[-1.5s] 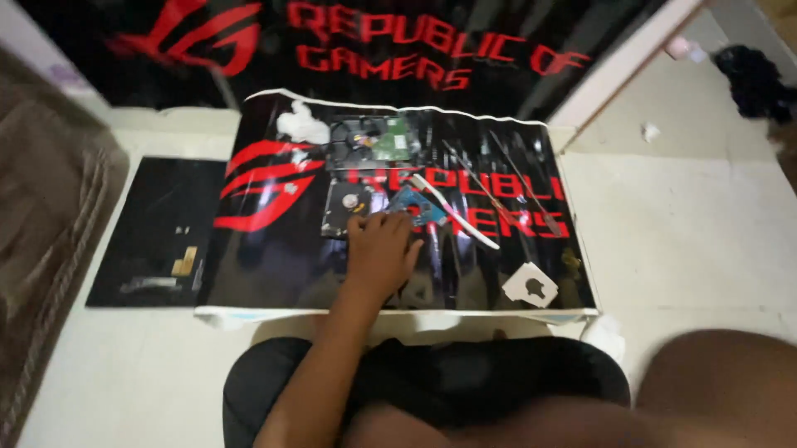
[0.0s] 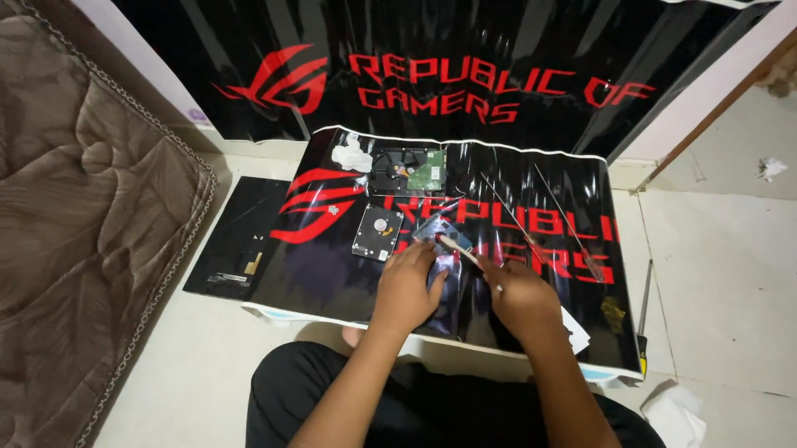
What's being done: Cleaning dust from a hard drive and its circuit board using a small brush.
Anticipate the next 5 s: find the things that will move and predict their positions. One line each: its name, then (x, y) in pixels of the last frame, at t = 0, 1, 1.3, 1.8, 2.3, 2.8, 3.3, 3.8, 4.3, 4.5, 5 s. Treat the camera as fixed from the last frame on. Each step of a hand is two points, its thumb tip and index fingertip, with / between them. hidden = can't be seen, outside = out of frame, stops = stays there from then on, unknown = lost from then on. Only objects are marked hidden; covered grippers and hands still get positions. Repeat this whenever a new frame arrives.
white toothbrush: (470, 256) (486, 250) (511, 254) (535, 254) (517, 251) (488, 247) (477, 250) (483, 249) (462, 232) (473, 234) (455, 246)
blue circuit board: (442, 236) (442, 243) (433, 245) (417, 230) (415, 226) (434, 230) (426, 225) stops
left hand: (447, 275)/(437, 254) (447, 281)/(434, 256) (441, 285)/(431, 262) (429, 274)/(419, 250) (426, 268)/(417, 245) (444, 272)/(430, 249) (438, 269)/(427, 243) stops
right hand: (491, 277)/(483, 267) (514, 284)/(501, 261) (535, 259)/(539, 263) (544, 260)/(542, 255) unknown

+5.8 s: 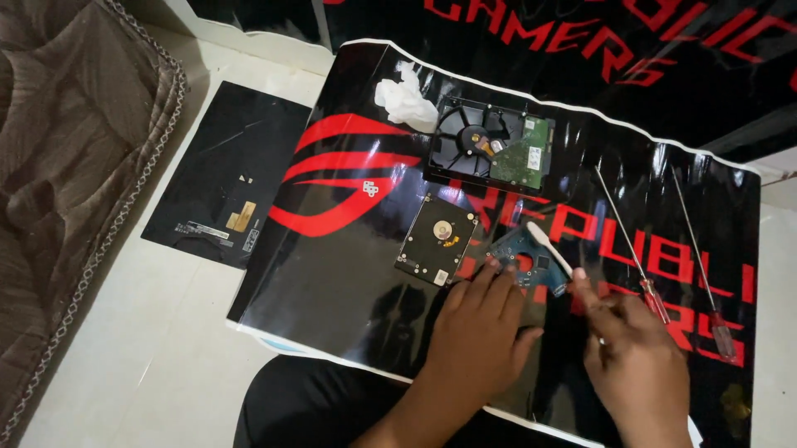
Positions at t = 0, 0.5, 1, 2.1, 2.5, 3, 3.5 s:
white toothbrush: (562, 261) (565, 259) (552, 264) (551, 274) (562, 280) (571, 287) (551, 282)
blue circuit board: (527, 260) (526, 257) (525, 258) (539, 255) (532, 269) (540, 280) (537, 277)
right hand: (602, 337)/(574, 279) (604, 338)/(576, 284) (603, 341)/(571, 284) (598, 348)/(571, 290) (603, 354)/(579, 302) (606, 351)/(587, 302) (591, 353)/(566, 295)

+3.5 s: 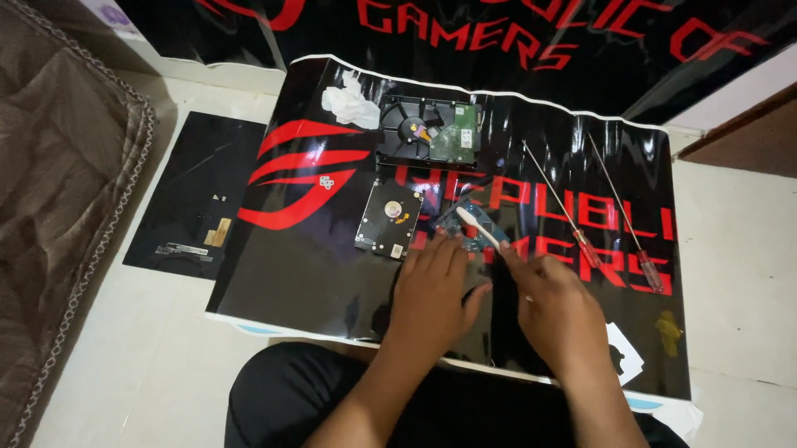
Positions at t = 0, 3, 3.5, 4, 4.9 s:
white toothbrush: (492, 239) (507, 229) (514, 261) (495, 265) (514, 263)
blue circuit board: (471, 228) (474, 260) (474, 260) (485, 239) (479, 245)
right hand: (533, 294)/(505, 247) (536, 280)/(517, 243) (541, 301)/(521, 259) (530, 311)/(511, 281) (549, 314)/(526, 280)

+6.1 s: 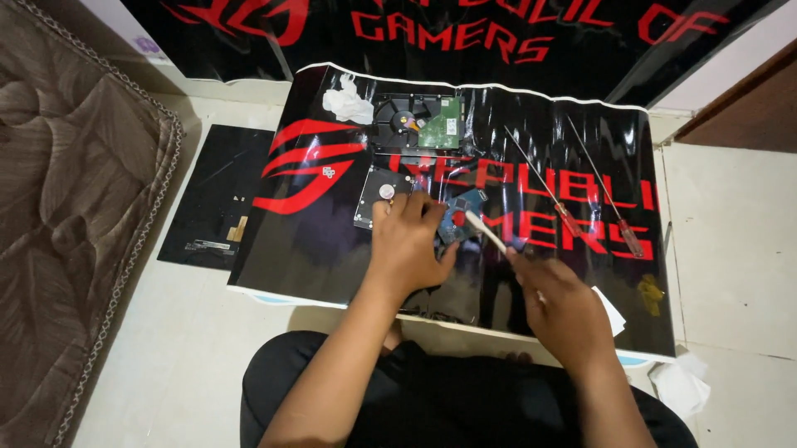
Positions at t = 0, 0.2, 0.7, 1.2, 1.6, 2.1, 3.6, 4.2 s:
white toothbrush: (496, 240) (499, 242) (497, 232) (508, 233) (502, 252) (505, 259) (523, 243) (524, 244)
left hand: (454, 246)/(443, 212) (461, 248)/(445, 212) (478, 246)/(443, 214) (472, 245)/(456, 205) (466, 255)/(448, 219) (468, 254)/(449, 219) (477, 251)/(476, 226) (474, 249)/(480, 233)
right hand: (517, 282)/(506, 263) (519, 282)/(507, 260) (531, 279)/(513, 252) (541, 282)/(521, 249) (533, 291)/(518, 278) (542, 293)/(527, 282) (554, 282)/(538, 269) (555, 285)/(541, 268)

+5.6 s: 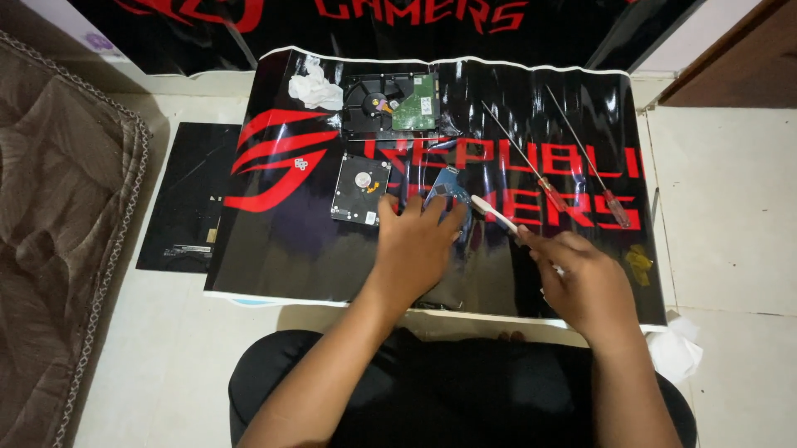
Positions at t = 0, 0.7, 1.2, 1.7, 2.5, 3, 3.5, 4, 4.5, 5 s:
white toothbrush: (506, 221) (492, 209) (478, 208) (510, 211) (495, 210) (493, 207) (495, 212) (479, 223) (478, 233) (480, 217)
blue circuit board: (450, 197) (449, 199) (448, 197) (451, 214) (450, 217) (449, 216) (450, 216) (448, 216) (448, 218) (455, 207)
left hand: (454, 229)/(462, 207) (448, 234)/(465, 212) (453, 230)/(445, 198) (450, 245)/(437, 194) (446, 243)/(442, 183) stops
right hand: (537, 257)/(523, 240) (523, 243)/(512, 233) (509, 236)/(500, 230) (539, 247)/(524, 233) (519, 247)/(507, 233) (513, 244)/(503, 229) (518, 251)/(504, 234) (511, 263)/(493, 241) (514, 272)/(493, 247) (505, 258)/(490, 239)

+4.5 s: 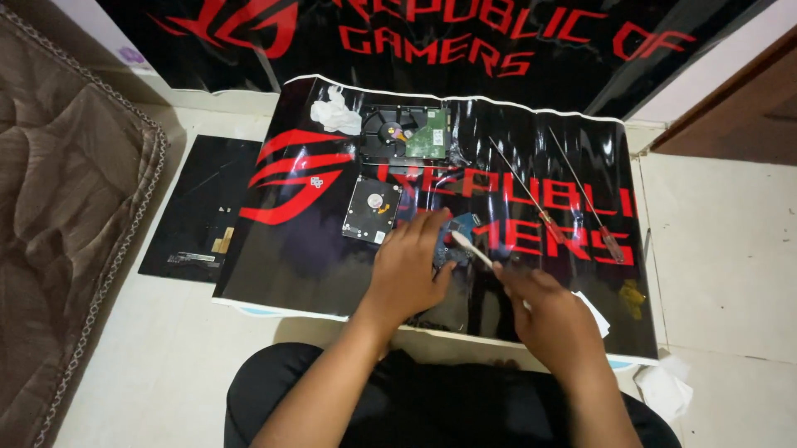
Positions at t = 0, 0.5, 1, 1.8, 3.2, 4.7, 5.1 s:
right hand: (516, 297)/(496, 272) (508, 283)/(493, 264) (503, 291)/(488, 274) (500, 295)/(483, 278) (515, 314)/(493, 286) (534, 312)/(512, 286) (524, 310)/(511, 297)

